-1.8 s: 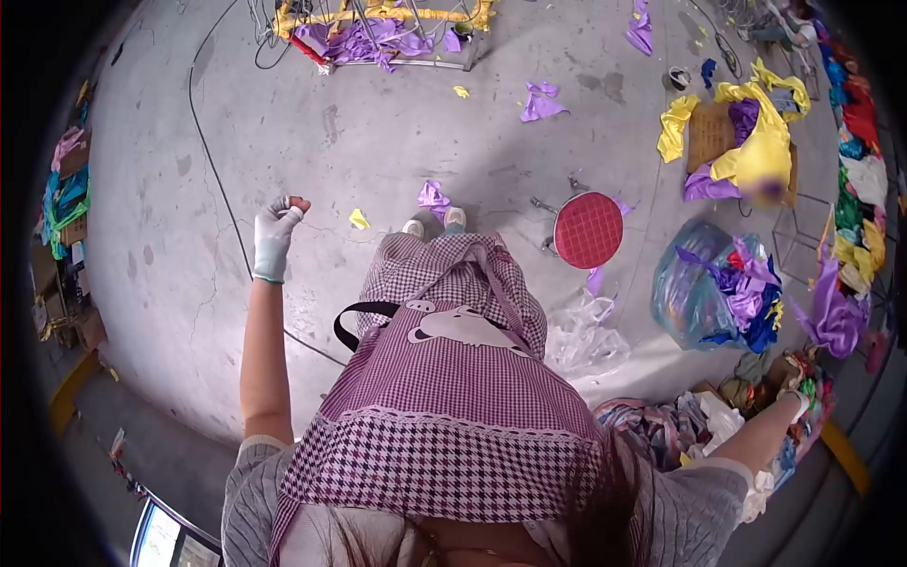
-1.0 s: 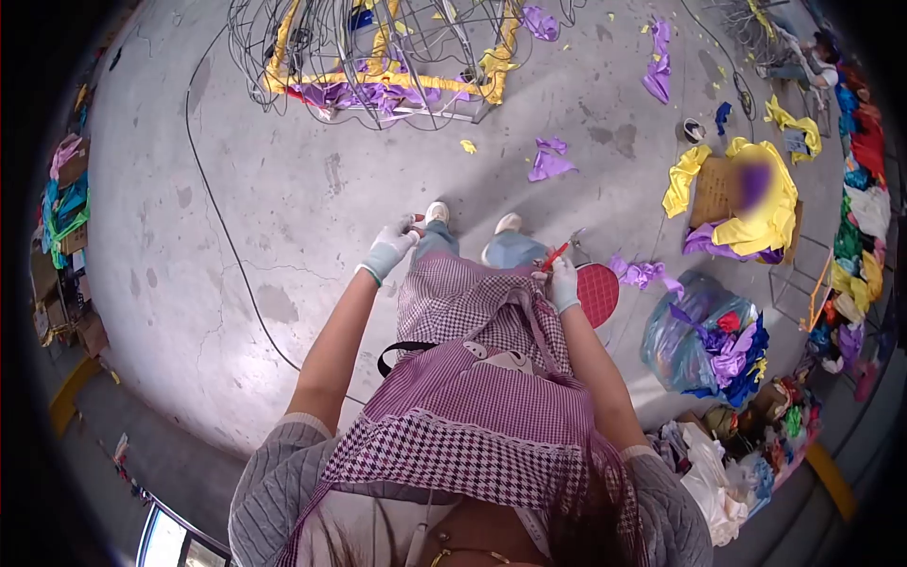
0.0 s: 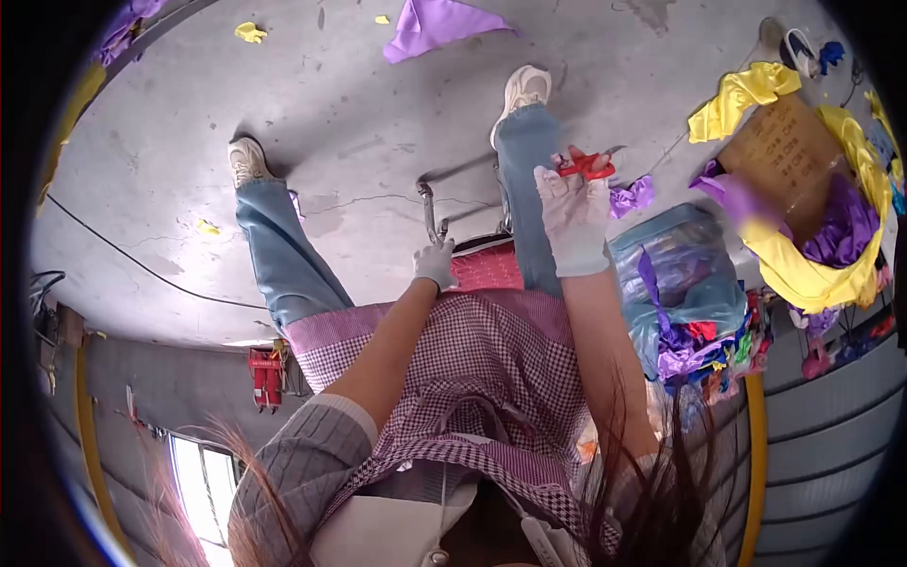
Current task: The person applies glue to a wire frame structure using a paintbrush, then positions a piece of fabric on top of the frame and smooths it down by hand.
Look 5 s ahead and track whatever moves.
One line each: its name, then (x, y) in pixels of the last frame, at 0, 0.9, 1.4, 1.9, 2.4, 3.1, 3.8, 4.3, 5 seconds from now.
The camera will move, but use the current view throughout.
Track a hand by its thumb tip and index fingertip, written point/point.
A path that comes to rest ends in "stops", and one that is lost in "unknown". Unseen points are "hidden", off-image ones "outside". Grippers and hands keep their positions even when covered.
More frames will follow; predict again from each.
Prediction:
red scissors: (585, 166) outside (254, 459) (212, 279) (86, 351) stops
left hand: (451, 279)/(447, 245) (344, 109)/(338, 83) (250, 332)/(246, 316) (184, 306)/(176, 295) unknown
right hand: (600, 167)/(574, 153) outside (262, 459)/(257, 428) (218, 276)/(211, 252) unknown

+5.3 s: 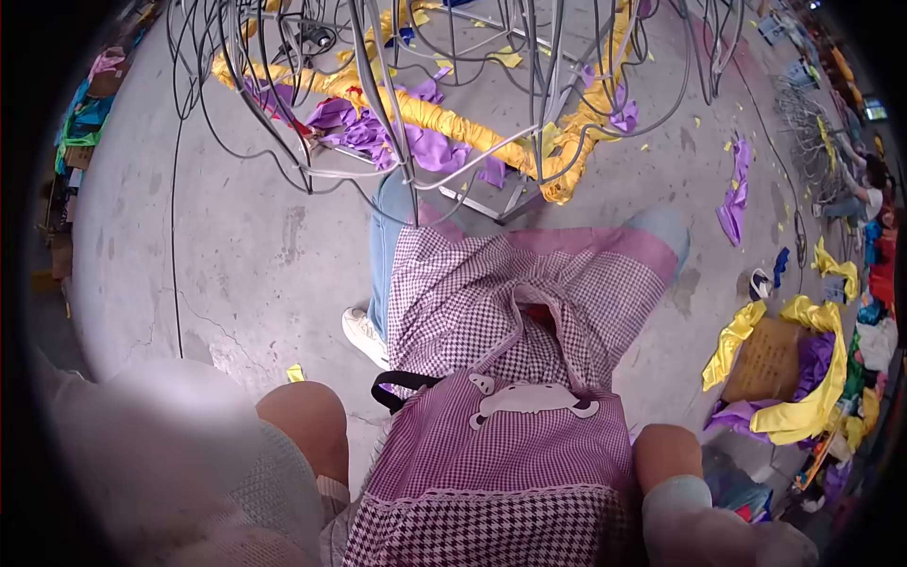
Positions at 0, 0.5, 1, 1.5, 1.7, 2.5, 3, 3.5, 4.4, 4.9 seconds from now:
glue cup with wire hook: hidden (521, 145) (521, 145) (521, 145) (521, 145) (621, 137) (756, 146) hidden hidden hidden
right hand: (771, 529)/(796, 502) (836, 210)/(834, 129) unknown

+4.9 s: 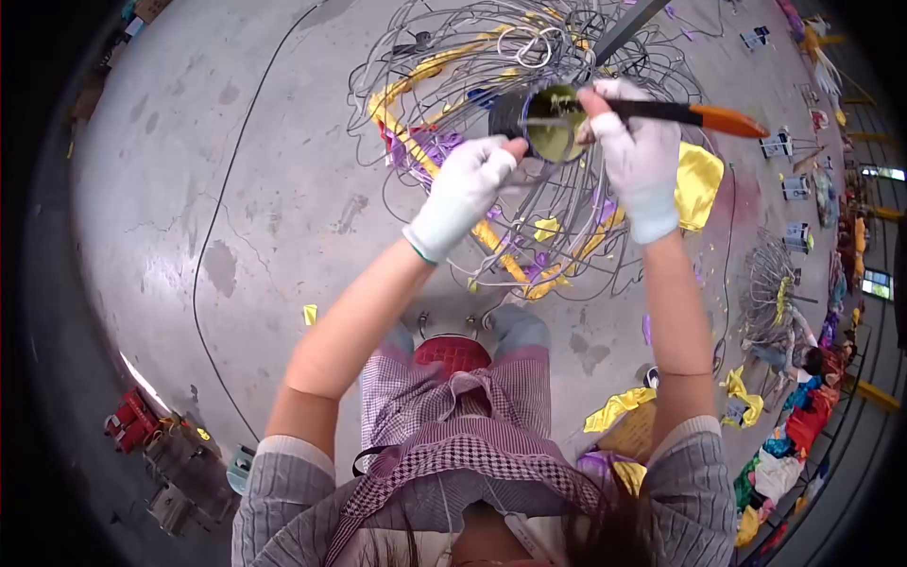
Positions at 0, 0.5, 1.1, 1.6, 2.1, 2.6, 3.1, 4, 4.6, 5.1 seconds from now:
glue cup with wire hook: (540, 123) (411, 130) (516, 26) (504, 38) (469, 41) (487, 41) (500, 44) (506, 53) (515, 52) (498, 49)
black paintbrush with orange tip: (659, 112) (700, 240) (737, 81) (706, 132) (657, 106) (689, 108) (681, 111) (654, 119) (675, 111) (659, 80)
left hand: (516, 147)/(525, 156) (344, 181)/(355, 218) (460, 37)/(464, 64) (459, 32)/(462, 50) (434, 36)/(427, 59) (452, 36)/(445, 58) (467, 37)/(461, 60) (472, 46)/(465, 69) (483, 42)/(478, 64) (461, 45)/(459, 65)
right hand: (589, 102)/(587, 95) (589, 182)/(588, 153) (717, 67)/(695, 48) (697, 104)/(681, 94) (641, 78)/(642, 78) (681, 94)/(679, 93) (672, 92)/(675, 90) (642, 105)/(646, 96) (657, 91)/(659, 87) (642, 62)/(642, 66)

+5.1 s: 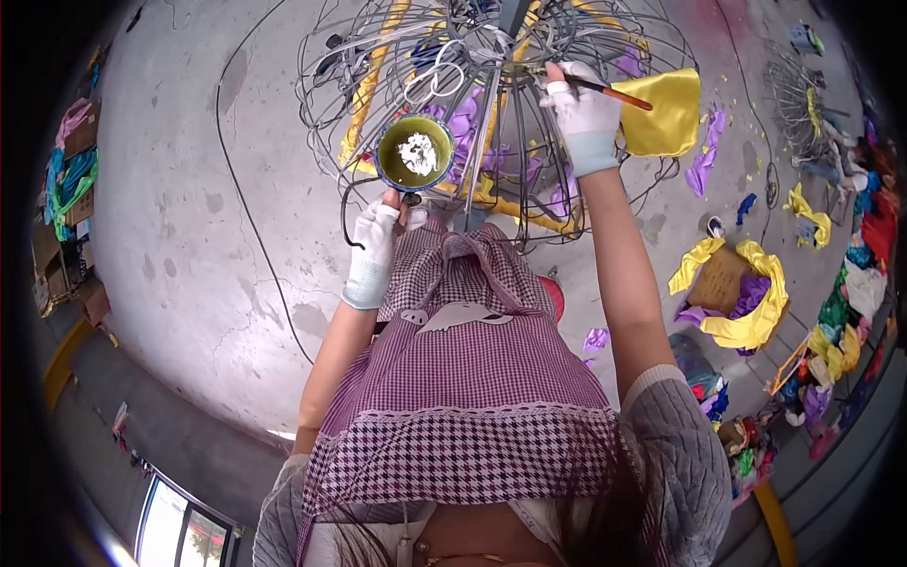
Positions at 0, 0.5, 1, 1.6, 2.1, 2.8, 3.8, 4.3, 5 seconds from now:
glue cup with wire hook: (414, 153) (398, 160) (397, 155) (360, 164) (364, 162) (352, 169) (325, 176) (340, 170) (374, 147)
black paintbrush with orange tip: (584, 84) (617, 78) (513, 88) (482, 100) (460, 42) outside (606, 26) (624, 0) outside
left hand: (385, 193)/(398, 211) (374, 200)/(387, 218) (366, 200)/(380, 218) (344, 206)/(361, 223) (344, 203)/(361, 221) (342, 218)/(356, 222) (314, 214)/(331, 229) (327, 211)/(344, 231) (351, 190)/(367, 207)
right hand: (556, 73)/(558, 71) (593, 74)/(590, 71) (488, 90)/(488, 79) (468, 88)/(461, 77) (444, 32)/(444, 29) outside (601, 13)/(588, 3) outside outside

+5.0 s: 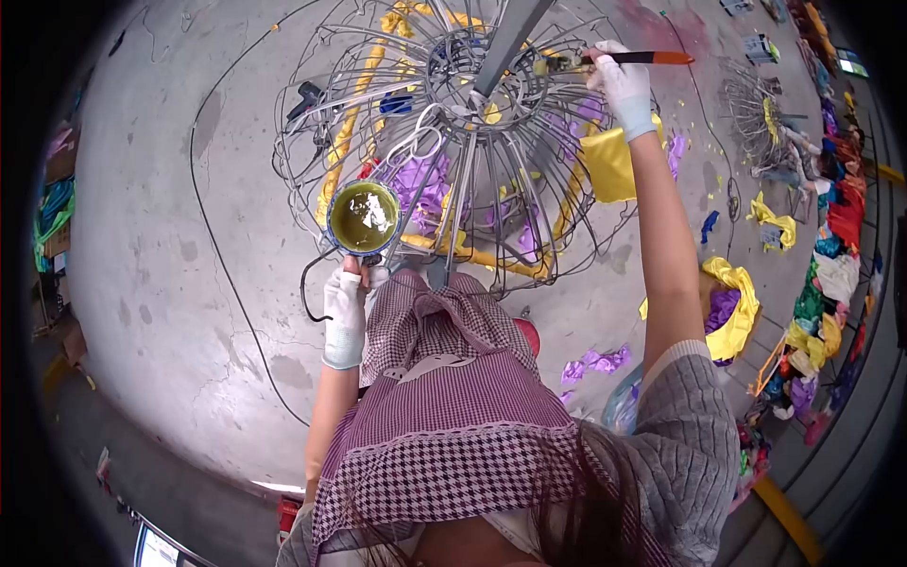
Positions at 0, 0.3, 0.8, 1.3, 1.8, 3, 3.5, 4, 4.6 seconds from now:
glue cup with wire hook: (364, 217) (361, 226) (354, 230) (326, 219) (243, 208) (170, 102) (175, 94) (185, 90) (190, 87)
black paintbrush with orange tip: (618, 58) (591, 26) (579, 15) (649, 145) (456, 64) (356, 91) (393, 59) (419, 39) (440, 20)
left hand: (345, 260)/(361, 276) (344, 268)/(359, 283) (342, 272)/(357, 283) (312, 261)/(329, 274) (224, 241)/(231, 264) (151, 129)/(150, 144) (152, 117)/(152, 131) (160, 115)/(161, 132) (163, 111)/(163, 130)
right hand: (593, 61)/(584, 56) (568, 26)/(560, 23) (562, 18)/(555, 12) (646, 130)/(644, 117) (437, 55)/(444, 47) (356, 79)/(369, 65) (378, 57)/(392, 60) (407, 30)/(417, 54) (427, 17)/(429, 17)

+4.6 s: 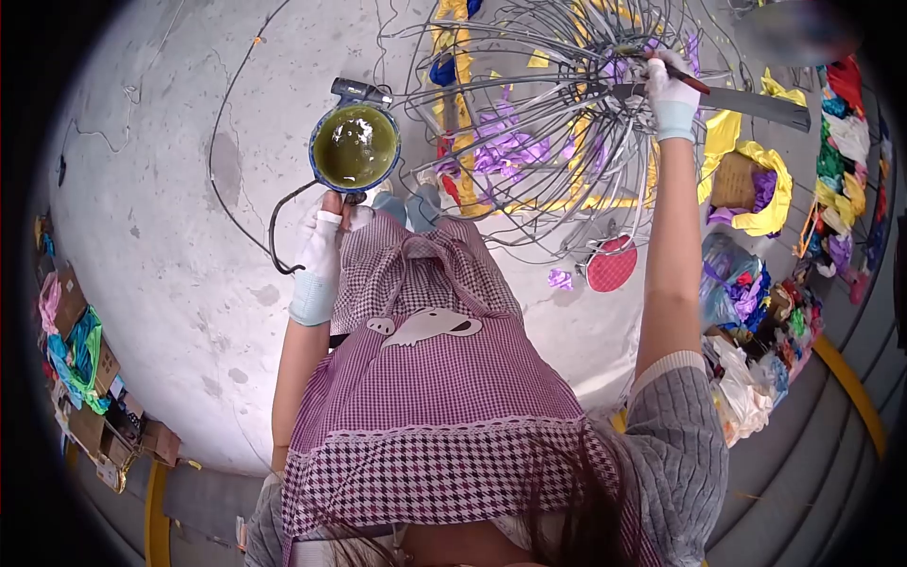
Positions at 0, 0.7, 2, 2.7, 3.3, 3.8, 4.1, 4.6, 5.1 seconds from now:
glue cup with wire hook: (354, 147) (361, 144) (370, 129) (384, 130) (485, 160) (381, 150) (299, 175) (424, 312) (578, 332)
black paintbrush with orange tip: (666, 68) outside (642, 1) (657, 17) (601, 242) (485, 177) (370, 149) (448, 252) (619, 300)
left hand: (324, 195)/(339, 218) (336, 191)/(350, 217) (345, 171)/(359, 197) (354, 176)/(367, 203) (431, 205)/(445, 214) (342, 191)/(353, 213) (278, 216)/(293, 243) (404, 354)/(419, 345) (556, 358)/(562, 349)
right hand: (652, 61)/(645, 55) outside/(638, 1) outside/(640, 2) (648, 13)/(635, 15) (560, 232)/(560, 189) (626, 479)/(650, 425) outside (630, 525)/(613, 541) (685, 376)/(660, 362)

